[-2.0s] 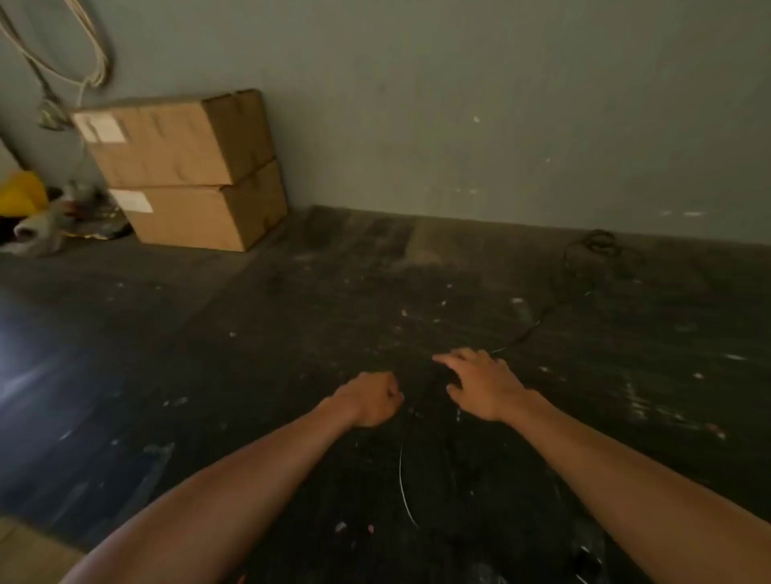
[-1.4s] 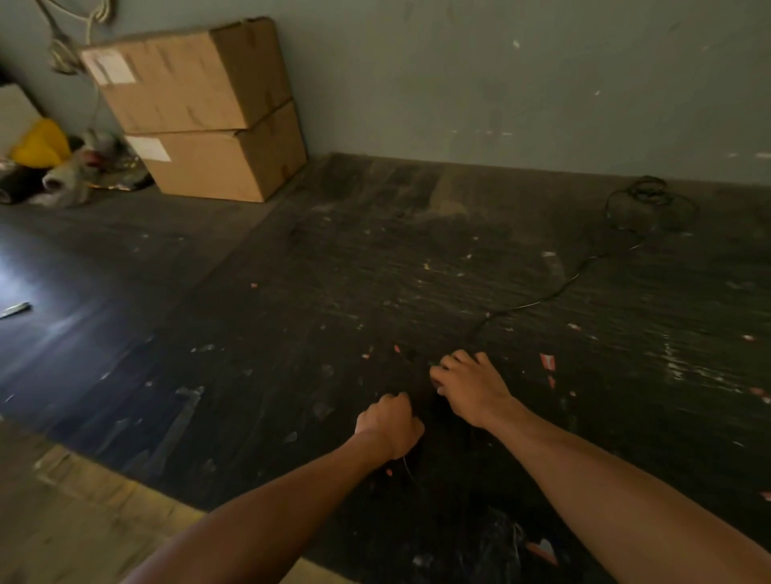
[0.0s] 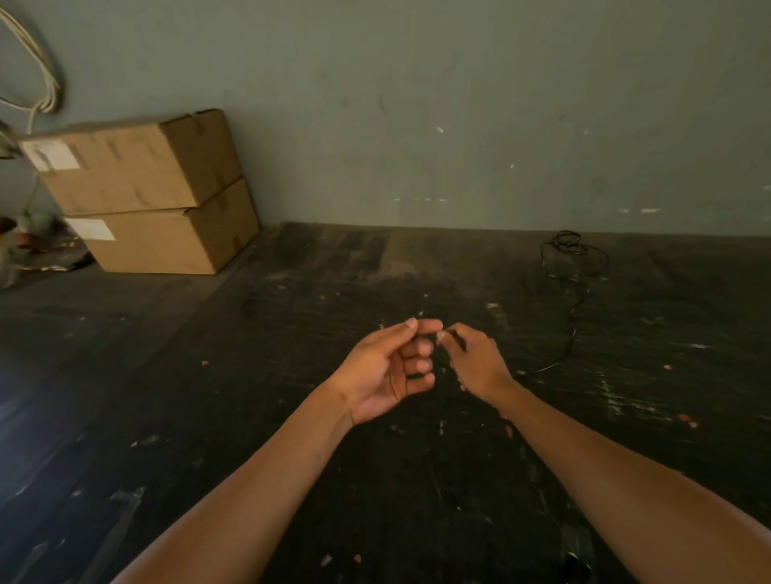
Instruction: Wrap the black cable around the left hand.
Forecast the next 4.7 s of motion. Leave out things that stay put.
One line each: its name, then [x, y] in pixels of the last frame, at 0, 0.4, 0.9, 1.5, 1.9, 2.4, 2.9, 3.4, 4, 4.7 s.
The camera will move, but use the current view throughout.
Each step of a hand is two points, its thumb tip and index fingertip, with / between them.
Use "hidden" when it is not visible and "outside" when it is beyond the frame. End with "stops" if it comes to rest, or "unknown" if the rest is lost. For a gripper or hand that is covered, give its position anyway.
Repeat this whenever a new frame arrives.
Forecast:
black cable: [554, 361] [540, 368] [436, 321] [439, 307] [420, 289] [410, 301] [420, 341] [428, 338] [418, 292] [409, 329]
left hand: [419, 326]/[446, 327] [398, 273]/[417, 260] [411, 309]/[434, 304] [437, 319]/[474, 319] [435, 250]/[477, 237] [416, 257]/[447, 244] [435, 313]/[464, 310] [443, 312]/[483, 306] [429, 252]/[467, 236] [420, 294]/[452, 287]
right hand: [441, 332]/[439, 343] [404, 379]/[403, 389] [430, 326]/[432, 333] [461, 270]/[456, 276] [442, 346]/[436, 366] [397, 379]/[404, 408] [442, 293]/[458, 295] [464, 263]/[464, 269] [412, 368]/[413, 393] [440, 280]/[446, 278]

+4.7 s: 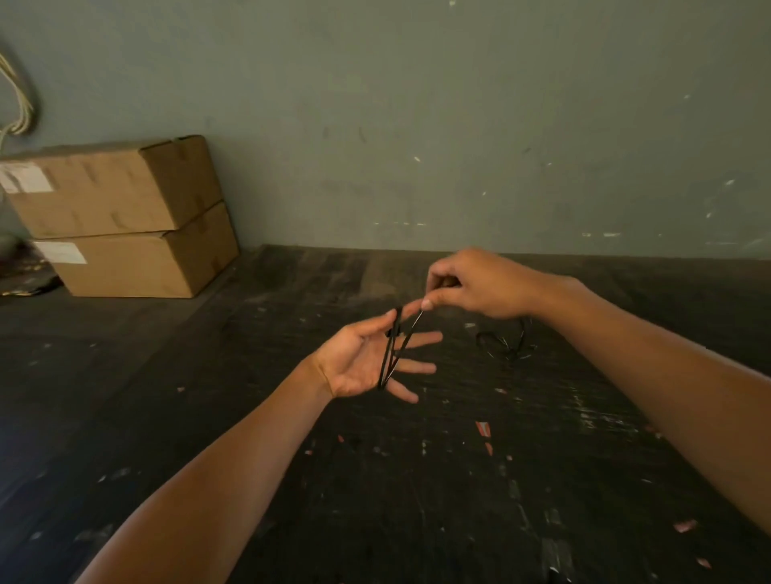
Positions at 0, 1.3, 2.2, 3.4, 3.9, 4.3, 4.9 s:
black cable: [392, 349] [380, 304] [395, 348] [359, 278] [366, 316] [380, 331] [383, 318]
left hand: [402, 316]/[432, 309] [383, 268]/[410, 251] [404, 319]/[430, 312] [362, 241]/[391, 223] [376, 281]/[395, 271] [392, 303]/[419, 292] [395, 290]/[431, 274]
right hand: [420, 302]/[425, 301] [382, 388]/[378, 411] [407, 301]/[413, 293] [358, 353]/[355, 378] [377, 319]/[392, 328] [390, 275]/[399, 266] [400, 254]/[398, 259]

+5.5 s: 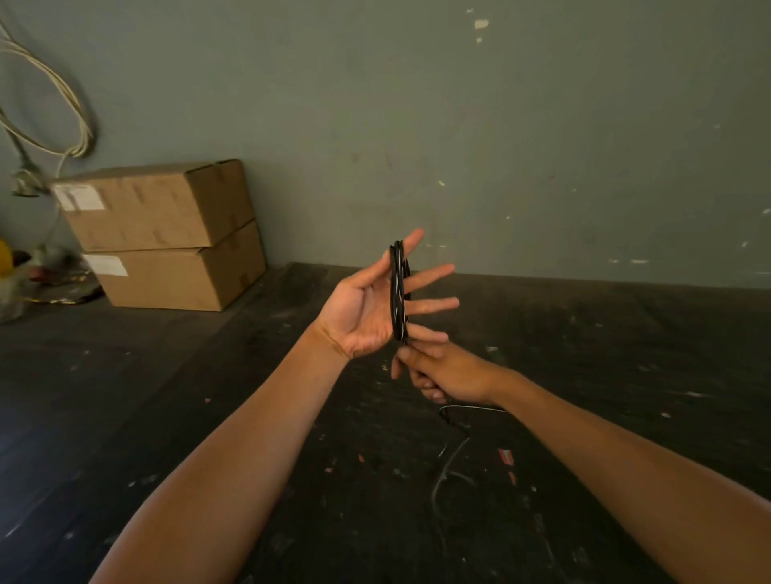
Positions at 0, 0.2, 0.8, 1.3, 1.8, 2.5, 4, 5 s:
black cable: [398, 293] [388, 291] [389, 348] [409, 361] [409, 301] [381, 315] [405, 295] [404, 371]
left hand: [403, 258]/[437, 242] [392, 258]/[420, 241] [399, 321]/[424, 313] [422, 333]/[457, 323] [418, 266]/[459, 249] [379, 281]/[400, 270] [413, 261]/[452, 248] [417, 341]/[443, 339]
right hand: [399, 349]/[396, 375] [395, 370]/[396, 397] [419, 332]/[427, 339] [439, 292]/[440, 295] [413, 365]/[406, 364] [398, 389]/[398, 393] [414, 397]/[413, 409] [451, 294]/[461, 286]

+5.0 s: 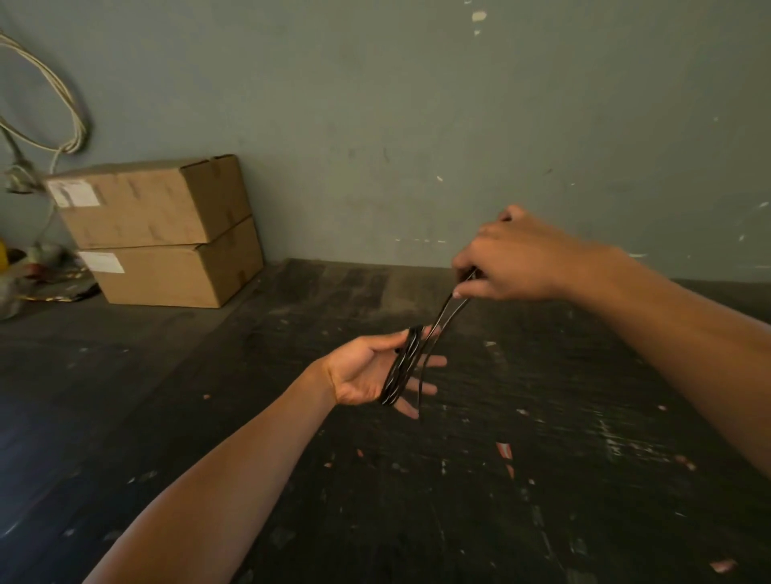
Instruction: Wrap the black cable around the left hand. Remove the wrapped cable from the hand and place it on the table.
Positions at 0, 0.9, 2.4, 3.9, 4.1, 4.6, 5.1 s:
black cable: [402, 366] [428, 348] [409, 371] [400, 304] [399, 309] [420, 329] [449, 369]
left hand: [415, 336]/[441, 334] [451, 320]/[494, 312] [426, 346]/[456, 339] [389, 275]/[410, 256] [386, 281]/[404, 261] [411, 313]/[429, 297] [426, 399]/[444, 365]
right hand: [448, 288]/[459, 280] [470, 313]/[458, 311] [442, 287]/[439, 293] [423, 351]/[432, 333] [421, 346]/[423, 310] [416, 360]/[407, 365] [461, 372]/[456, 386]

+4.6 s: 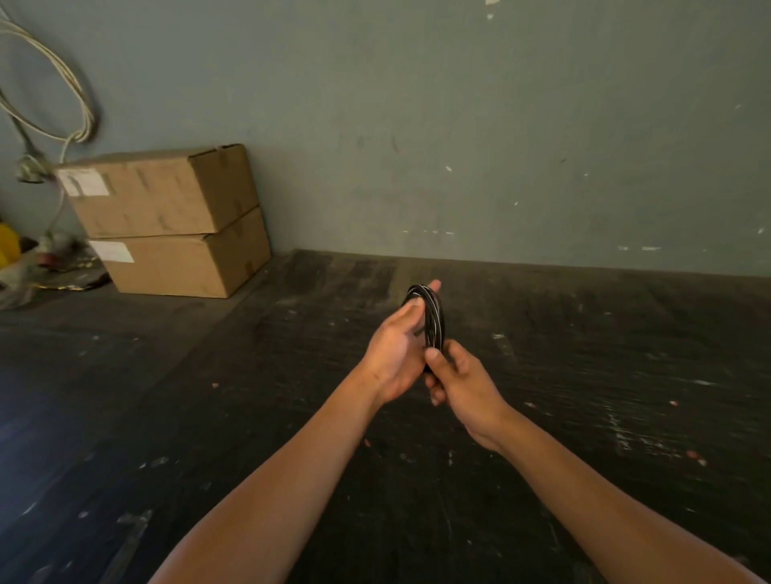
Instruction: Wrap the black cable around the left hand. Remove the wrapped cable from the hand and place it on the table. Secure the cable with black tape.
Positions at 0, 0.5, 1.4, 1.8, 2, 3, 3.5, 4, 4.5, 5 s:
black cable: [430, 319] [459, 360] [472, 457] [471, 525] [475, 532] [474, 546] [463, 504] [467, 473] [473, 458] [475, 468]
piece of black tape: hidden hidden outside outside outside [493, 496] [471, 455] [475, 445] [468, 448] [468, 438]
left hand: [420, 303]/[439, 287] [435, 390]/[454, 356] [468, 428]/[475, 418] [470, 465]/[475, 480] [474, 475]/[479, 484] [481, 478]/[489, 502] [455, 445]/[461, 462] [461, 435]/[465, 444] [455, 430]/[459, 435] [460, 444]/[459, 438]
right hand: [425, 351]/[417, 355] [470, 364]/[465, 377] [533, 468]/[529, 484] outside outside [493, 488]/[485, 477] [490, 472]/[482, 465] [482, 465]/[479, 457] [463, 474]/[458, 476] [470, 470]/[461, 466]

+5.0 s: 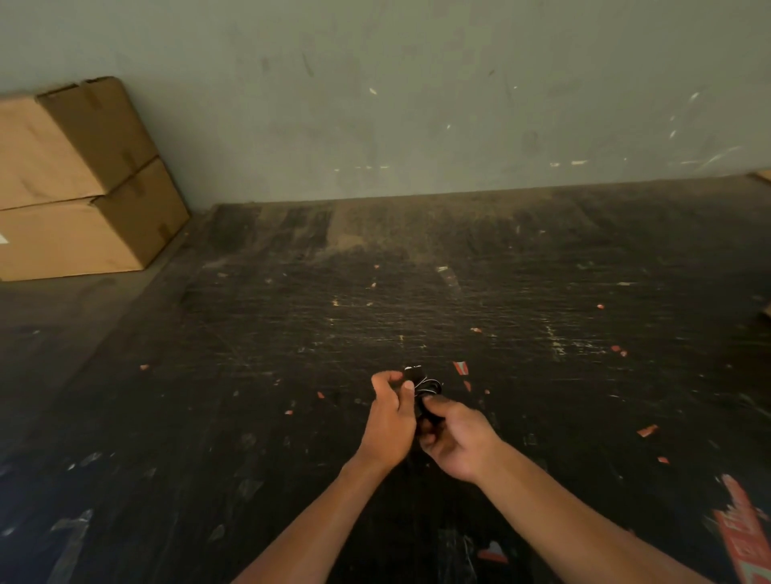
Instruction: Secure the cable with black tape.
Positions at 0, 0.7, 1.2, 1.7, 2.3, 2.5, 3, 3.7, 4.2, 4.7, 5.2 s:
black cable: [425, 401] [424, 429] [434, 450] [438, 451] [462, 411] [467, 416] [463, 426] [448, 429] [436, 430] [423, 419] [428, 410]
piece of black tape: [414, 374] [421, 397] [432, 413] [443, 409] [500, 415] [505, 420] [492, 446] [453, 450] [440, 451] [424, 446] [426, 439]
piece of black tape: [596, 534] [596, 534] [596, 534] [596, 534] [596, 534] [596, 534] [585, 525] [460, 389] [448, 392] [430, 385] [456, 410]
left hand: [408, 381]/[407, 375] [414, 398]/[417, 407] [428, 413]/[435, 420] [438, 413]/[446, 413] [437, 412]/[441, 405] [443, 414]/[447, 408] [447, 411]/[439, 390] [450, 383]/[457, 400] [435, 385]/[447, 399] [416, 379]/[426, 391] [410, 382]/[428, 376]
right hand: [421, 403]/[412, 401] [432, 414]/[427, 398] [437, 409]/[433, 405] [448, 401]/[443, 396] [508, 419]/[505, 408] [556, 439]/[558, 426] [574, 518]/[573, 494] [460, 389]/[453, 376] [456, 392]/[448, 387] [454, 385]/[445, 389] [448, 409]/[441, 409]

